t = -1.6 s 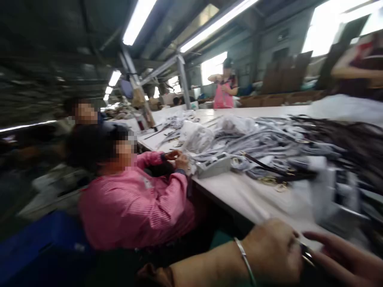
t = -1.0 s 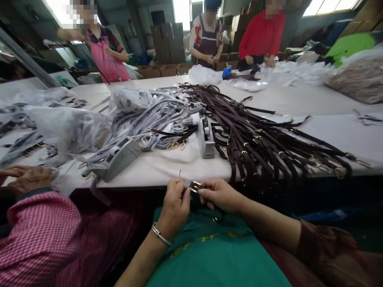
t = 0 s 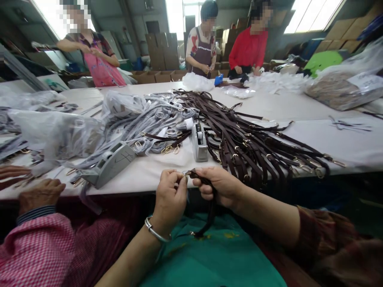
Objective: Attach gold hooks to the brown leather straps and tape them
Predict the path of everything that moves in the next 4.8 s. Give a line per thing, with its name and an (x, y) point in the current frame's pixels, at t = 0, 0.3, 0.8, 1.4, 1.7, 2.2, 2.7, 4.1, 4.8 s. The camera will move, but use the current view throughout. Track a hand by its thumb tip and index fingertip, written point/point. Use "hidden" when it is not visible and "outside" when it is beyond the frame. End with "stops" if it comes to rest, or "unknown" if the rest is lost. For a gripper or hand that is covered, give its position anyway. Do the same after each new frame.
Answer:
brown leather strap with gold hook in translucent sleeve: (194, 175) (194, 156) (180, 157) (176, 164) (182, 167) (187, 169) (185, 171) (165, 162) (164, 169)
left hand: (185, 178)/(186, 182) (181, 157)/(182, 163) (178, 155)/(180, 161) (169, 154)/(169, 162) (179, 160)/(181, 169) (180, 170)/(183, 174) (177, 174)/(175, 174) (167, 169)/(166, 169) (166, 172)/(166, 175)
right hand: (194, 170)/(195, 177) (193, 151)/(194, 161) (192, 163)/(189, 162) (192, 170)/(186, 162) (193, 170)/(192, 170) (186, 164)/(189, 176) (190, 174)/(184, 170) (165, 154)/(169, 155) (166, 165)/(170, 163)

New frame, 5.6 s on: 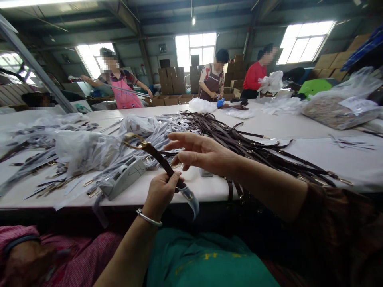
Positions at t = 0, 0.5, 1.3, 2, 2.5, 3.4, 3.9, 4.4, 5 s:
brown leather strap with gold hook in translucent sleeve: (178, 183) (179, 185) (183, 190) (178, 184) (181, 170) (186, 159) (190, 165) (190, 171) (191, 174)
left hand: (181, 172)/(182, 178) (179, 169)/(180, 173) (188, 178)/(189, 185) (174, 165)/(177, 165) (184, 159)/(187, 155) (188, 165)/(188, 170) (185, 167)/(183, 172) (187, 173)/(187, 177) (190, 180)/(190, 182)
right hand: (178, 157)/(169, 144) (186, 184)/(183, 184) (187, 177)/(190, 178) (186, 187)/(189, 188) (188, 171)/(188, 171) (181, 166)/(188, 161) (195, 161)/(192, 157) (191, 167)/(189, 166) (192, 170)/(188, 168)

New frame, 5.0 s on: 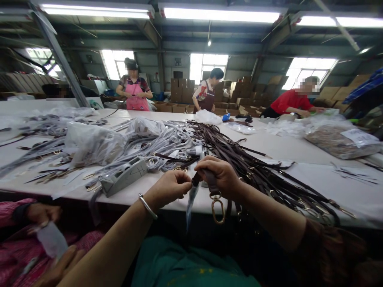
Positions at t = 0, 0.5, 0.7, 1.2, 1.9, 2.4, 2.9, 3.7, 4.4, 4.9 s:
brown leather strap with gold hook in translucent sleeve: (196, 179) (195, 186) (194, 186) (192, 179) (192, 186) (188, 192) (185, 186) (184, 189) (182, 199) (183, 195)
left hand: (194, 185)/(193, 188) (194, 182)/(190, 190) (193, 181)/(193, 188) (190, 185)/(194, 184) (185, 187)/(185, 192) (184, 188)/(182, 194) (184, 191)/(181, 198) (184, 192)/(181, 197) (183, 196)/(179, 202) (176, 189)/(174, 193)
right hand: (198, 176)/(194, 173) (196, 184)/(191, 184) (197, 184)/(191, 187) (197, 180)/(195, 180) (193, 180)/(191, 182) (189, 191)/(194, 196) (193, 186)/(194, 192) (189, 186)/(196, 193) (187, 201)/(188, 201) (186, 194)/(192, 201)

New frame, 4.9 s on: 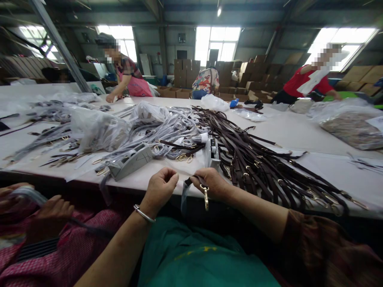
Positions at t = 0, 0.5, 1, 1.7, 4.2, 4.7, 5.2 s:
brown leather strap with gold hook in translucent sleeve: (189, 182) (189, 185) (189, 181) (186, 175) (201, 179) (257, 182) (165, 74)
left hand: (181, 176)/(180, 180) (185, 181)/(183, 188) (187, 179)/(185, 187) (184, 173)/(182, 181) (180, 159)/(202, 171) unknown
right hand: (191, 181)/(198, 188) (191, 185)/(196, 190) (189, 182)/(197, 188) (187, 159)/(192, 164) (203, 183)/(189, 188) (286, 120)/(285, 128) unknown

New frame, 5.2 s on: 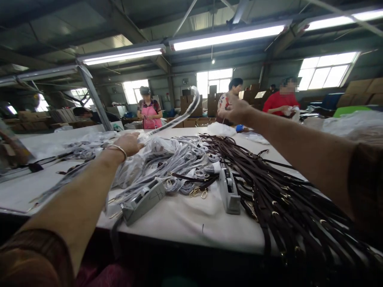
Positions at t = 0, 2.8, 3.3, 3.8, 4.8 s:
brown leather strap: hidden hidden (243, 251) (244, 276) outside

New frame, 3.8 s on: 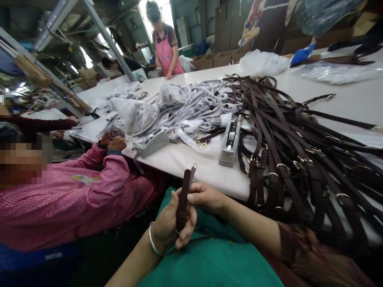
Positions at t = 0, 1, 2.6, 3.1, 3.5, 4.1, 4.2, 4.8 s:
brown leather strap: (183, 206) (153, 205) (147, 200) (160, 201) (144, 195) (153, 201) (162, 201) (152, 185)
translucent white plastic sleeve: (189, 140) (189, 140) (190, 141) (183, 173) (174, 199) (186, 208) (185, 203) (173, 202)
left hand: (178, 192)/(196, 222) (149, 212)/(157, 221) (147, 201)/(154, 202) (166, 195)/(172, 191) (152, 186)/(151, 186) (158, 187)/(166, 183) (167, 205)/(175, 200) (161, 184)/(161, 183)
right hand: (189, 197)/(178, 194) (151, 207)/(151, 199) (189, 151)/(192, 152) (170, 204)/(173, 205) (188, 224)/(189, 221) (184, 180)/(177, 179) (181, 166)/(175, 165) (166, 218)/(171, 218)

